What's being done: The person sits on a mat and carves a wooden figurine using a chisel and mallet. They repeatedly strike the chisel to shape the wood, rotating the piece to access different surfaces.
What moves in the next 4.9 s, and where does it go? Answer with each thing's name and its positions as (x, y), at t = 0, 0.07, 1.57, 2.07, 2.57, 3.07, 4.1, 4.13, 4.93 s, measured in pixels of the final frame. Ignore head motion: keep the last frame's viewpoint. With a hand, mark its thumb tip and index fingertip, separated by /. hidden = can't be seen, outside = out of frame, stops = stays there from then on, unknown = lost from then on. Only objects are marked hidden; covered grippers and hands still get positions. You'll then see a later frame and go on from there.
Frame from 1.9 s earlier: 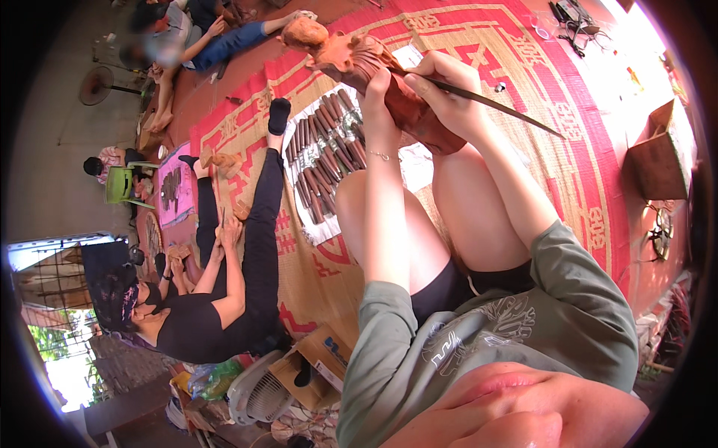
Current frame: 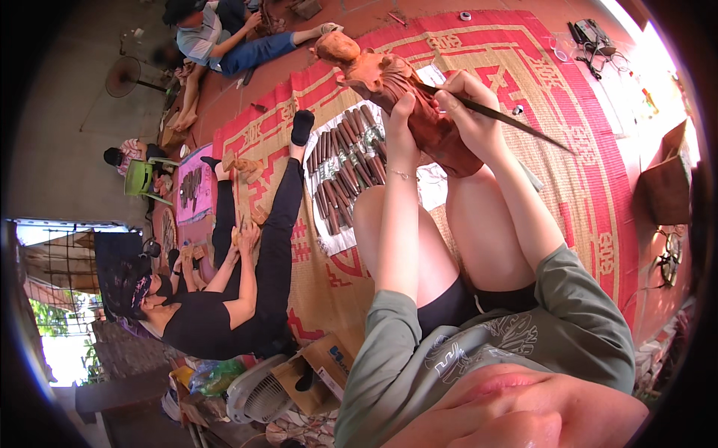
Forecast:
long dark flat carving blade: (496, 115) (497, 117) (485, 125) (492, 122) (490, 122) (481, 129) (486, 126) (486, 125) (491, 119)
left hand: (396, 94)/(411, 81) (396, 93)/(409, 80) (390, 96)/(403, 78) (390, 97)/(404, 80) (391, 93)/(408, 76) (381, 96)/(401, 73) stops
right hand: (435, 100)/(443, 101) (433, 99)/(443, 99) (430, 104)/(438, 103) (430, 107)/(439, 105) (427, 106)/(438, 104) (422, 110)/(435, 109) (422, 111)/(433, 110) (423, 112)/(433, 111) (427, 106)/(436, 107)

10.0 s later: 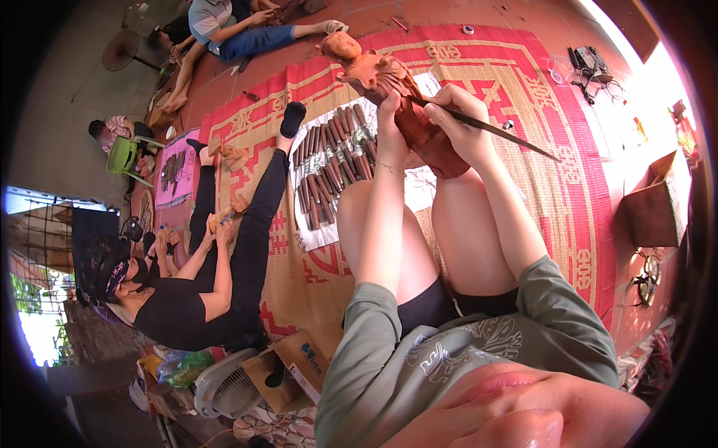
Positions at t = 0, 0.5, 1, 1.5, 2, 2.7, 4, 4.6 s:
carved reddish wooden figurine: (402, 101) (412, 99) (410, 102) (414, 100) (425, 104) (421, 85) hidden hidden
long dark flat carving blade: (487, 127) (490, 119) (490, 123) (495, 119) (505, 113) (549, 70) hidden hidden
left hand: (387, 93)/(414, 88) (396, 89)/(415, 84) (396, 88)/(417, 87) (397, 88)/(418, 86) (416, 78)/(420, 64) (437, 69)/(408, 61) (411, 225)/(406, 216) (360, 312)/(340, 313)
right hand: (429, 108)/(433, 108) (437, 97)/(439, 98) (433, 103)/(436, 106) (441, 97)/(444, 102) (453, 86)/(456, 88) (500, 49)/(502, 52) (418, 196)/(402, 187) (408, 187)/(391, 169)

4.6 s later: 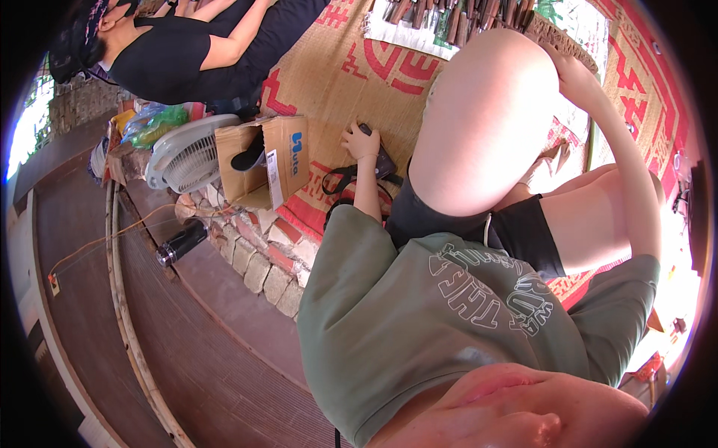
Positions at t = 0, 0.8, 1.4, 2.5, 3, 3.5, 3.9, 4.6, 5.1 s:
carved reddish wooden figurine: hidden (524, 94) (571, 77) (538, 80) (531, 78) (534, 76) (535, 77) (537, 81) (544, 83)
long dark flat carving blade: hidden hidden (605, 55) (648, 141) (602, 168) (596, 178) (593, 171) (593, 182) (597, 172)
left hand: (374, 132)/(353, 120) (428, 107)/(420, 90) (562, 106)/(548, 58) (545, 76)/(552, 65) (503, 44)/(534, 43) (503, 45)/(539, 47) (511, 46)/(540, 44) (514, 44)/(550, 54) (523, 50)/(548, 50)
right hand: (539, 67)/(536, 37) (539, 87)/(542, 58) (592, 96)/(598, 44) (640, 131)/(616, 109) (567, 129)/(576, 120) (563, 137)/(569, 133) (565, 128)/(573, 121) (563, 140)/(569, 139) (570, 128)/(576, 126)

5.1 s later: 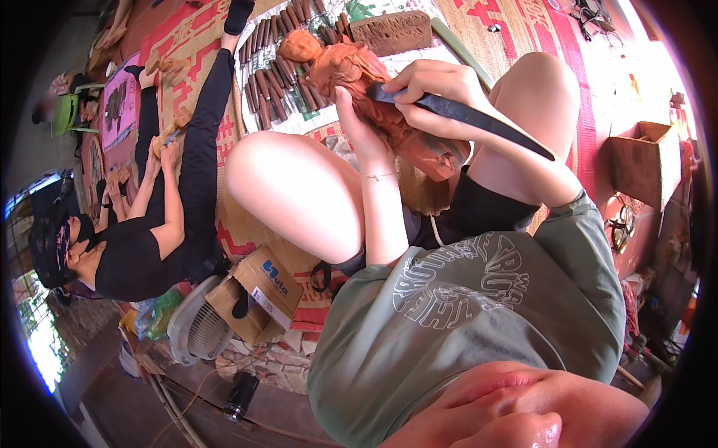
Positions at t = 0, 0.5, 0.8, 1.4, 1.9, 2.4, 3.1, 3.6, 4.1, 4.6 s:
carved reddish wooden figurine: (370, 94) (371, 96) (371, 94) (375, 99) (372, 104) (371, 108) (394, 90) (369, 24) (355, 14) outside
long dark flat carving blade: (464, 114) (481, 113) (487, 94) (497, 87) (485, 79) (488, 100) (509, 77) (570, 24) outside outside
left hand: (330, 91)/(355, 63) (330, 89)/(365, 68) (335, 89)/(360, 61) (327, 92)/(356, 64) (318, 103)/(369, 67) (314, 111)/(349, 74) (348, 91)/(372, 67) outside outside outside
right hand: (411, 109)/(414, 102) (418, 125)/(423, 119) (413, 107)/(419, 102) (416, 93)/(431, 94) (414, 73)/(426, 80) (412, 92)/(431, 98) (448, 72)/(460, 85) outside/(496, 15) outside outside

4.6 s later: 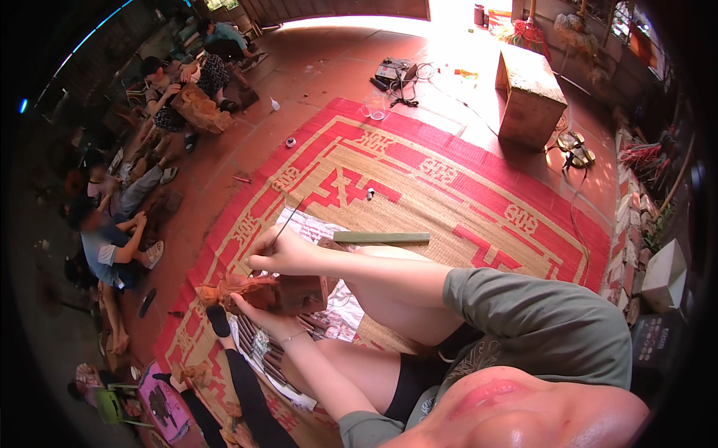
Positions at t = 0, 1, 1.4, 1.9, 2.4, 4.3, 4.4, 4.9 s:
long dark flat carving blade: (278, 233) (325, 233) (324, 242) (326, 246) (324, 247) (323, 258) stops
right hand: (254, 264)/(257, 266) (284, 276)/(291, 270) (283, 275)/(290, 269) (283, 278)/(290, 271) (282, 279)/(291, 274) (282, 290)/(289, 282) (282, 291)/(289, 284) (283, 285)/(292, 280)

